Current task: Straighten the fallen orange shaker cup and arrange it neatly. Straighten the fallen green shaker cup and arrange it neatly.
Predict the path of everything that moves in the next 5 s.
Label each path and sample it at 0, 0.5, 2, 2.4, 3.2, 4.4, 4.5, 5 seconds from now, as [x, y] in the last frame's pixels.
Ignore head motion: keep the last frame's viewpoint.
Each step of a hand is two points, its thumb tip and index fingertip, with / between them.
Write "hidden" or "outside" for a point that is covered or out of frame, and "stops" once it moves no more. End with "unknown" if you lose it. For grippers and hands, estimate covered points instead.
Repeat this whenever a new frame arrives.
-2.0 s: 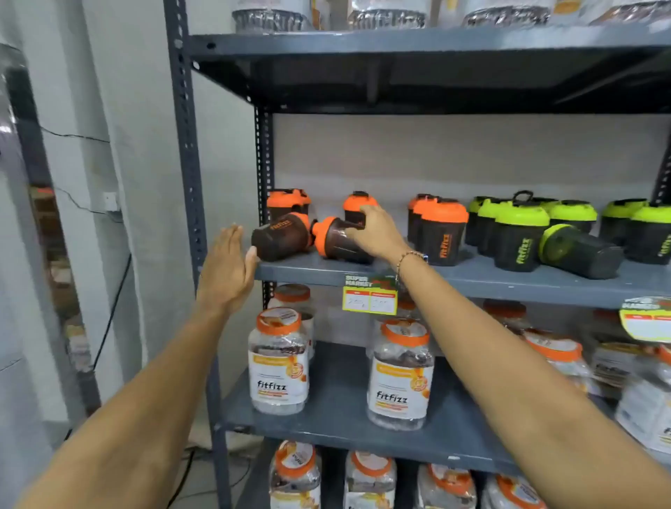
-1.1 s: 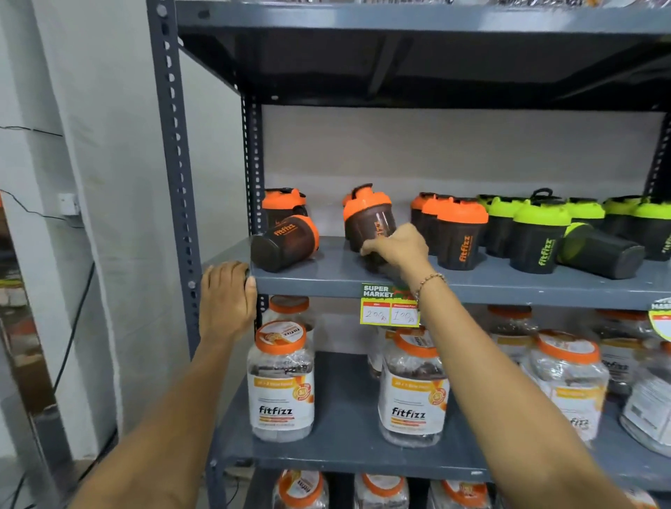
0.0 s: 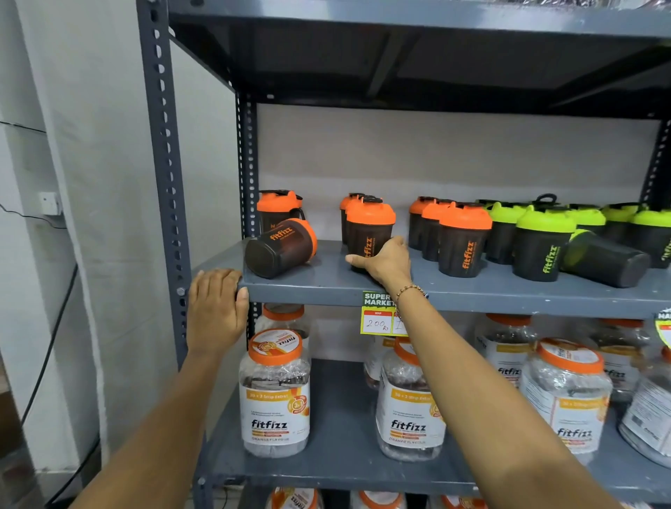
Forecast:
black shaker cup with orange lid: [281, 248] [281, 248] [275, 230] [274, 229] [284, 230] stops
black shaker cup with green lid: [604, 259] [604, 259] [604, 259] [604, 259] [604, 259] [629, 257] [624, 258] [658, 241]
left hand: [240, 287]/[235, 277] [240, 287]/[235, 278] [241, 290]/[236, 278] [241, 291]/[235, 278] [432, 317]/[419, 286] [582, 304]/[558, 289] [583, 304]/[559, 289] [616, 309]/[590, 293]
right hand: [347, 256]/[388, 243] [301, 242]/[323, 256] [265, 265]/[299, 238] [259, 261]/[296, 237] [533, 263]/[545, 260] [638, 269]/[668, 250] [642, 269]/[669, 248] outside

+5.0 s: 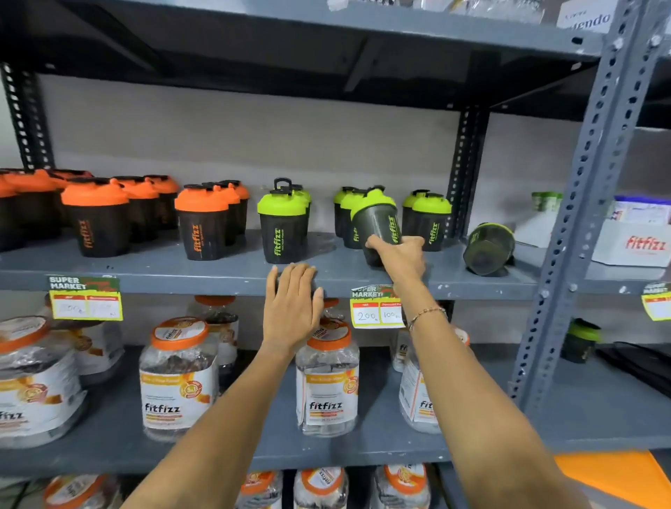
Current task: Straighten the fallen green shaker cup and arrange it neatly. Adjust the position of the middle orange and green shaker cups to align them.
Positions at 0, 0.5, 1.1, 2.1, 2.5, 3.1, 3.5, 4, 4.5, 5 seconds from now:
black shaker cup with green lid: [489, 249] [489, 249] [489, 249] [480, 248] [458, 226] [446, 230] stops
left hand: [316, 288]/[309, 274] [316, 288]/[307, 274] [317, 288]/[307, 274] [348, 279]/[342, 272] [344, 276]/[334, 277] [343, 274]/[335, 277] [378, 249]/[339, 229] [380, 259]/[345, 241] [384, 257]/[347, 247] [382, 257]/[349, 251]
right hand: [367, 241]/[396, 244] [351, 242]/[379, 237] [338, 254]/[377, 241] [469, 230]/[492, 244] [456, 245]/[455, 237] [446, 256]/[444, 244] [432, 258]/[468, 232] [437, 258]/[460, 243] stops

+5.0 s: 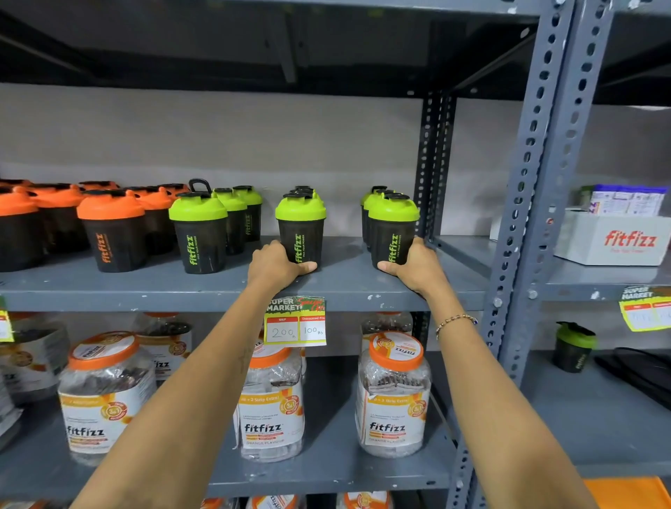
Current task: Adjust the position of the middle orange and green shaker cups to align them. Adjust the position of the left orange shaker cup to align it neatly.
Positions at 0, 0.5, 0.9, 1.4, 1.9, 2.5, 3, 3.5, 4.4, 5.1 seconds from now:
left hand: [316, 263]/[285, 257] [318, 263]/[284, 258] [318, 263]/[286, 259] [243, 249]/[237, 250] [126, 261]/[61, 229] [138, 263]/[96, 245] [134, 260]/[95, 245] [134, 259]/[97, 246] [52, 260]/[56, 272] outside
right hand: [380, 265]/[405, 246] [377, 265]/[407, 246] [378, 266]/[405, 246] [321, 266]/[323, 270] [159, 260]/[236, 236] [182, 263]/[226, 249] [171, 264]/[220, 249] [172, 263]/[218, 249] [169, 271]/[185, 264] outside/[26, 248]

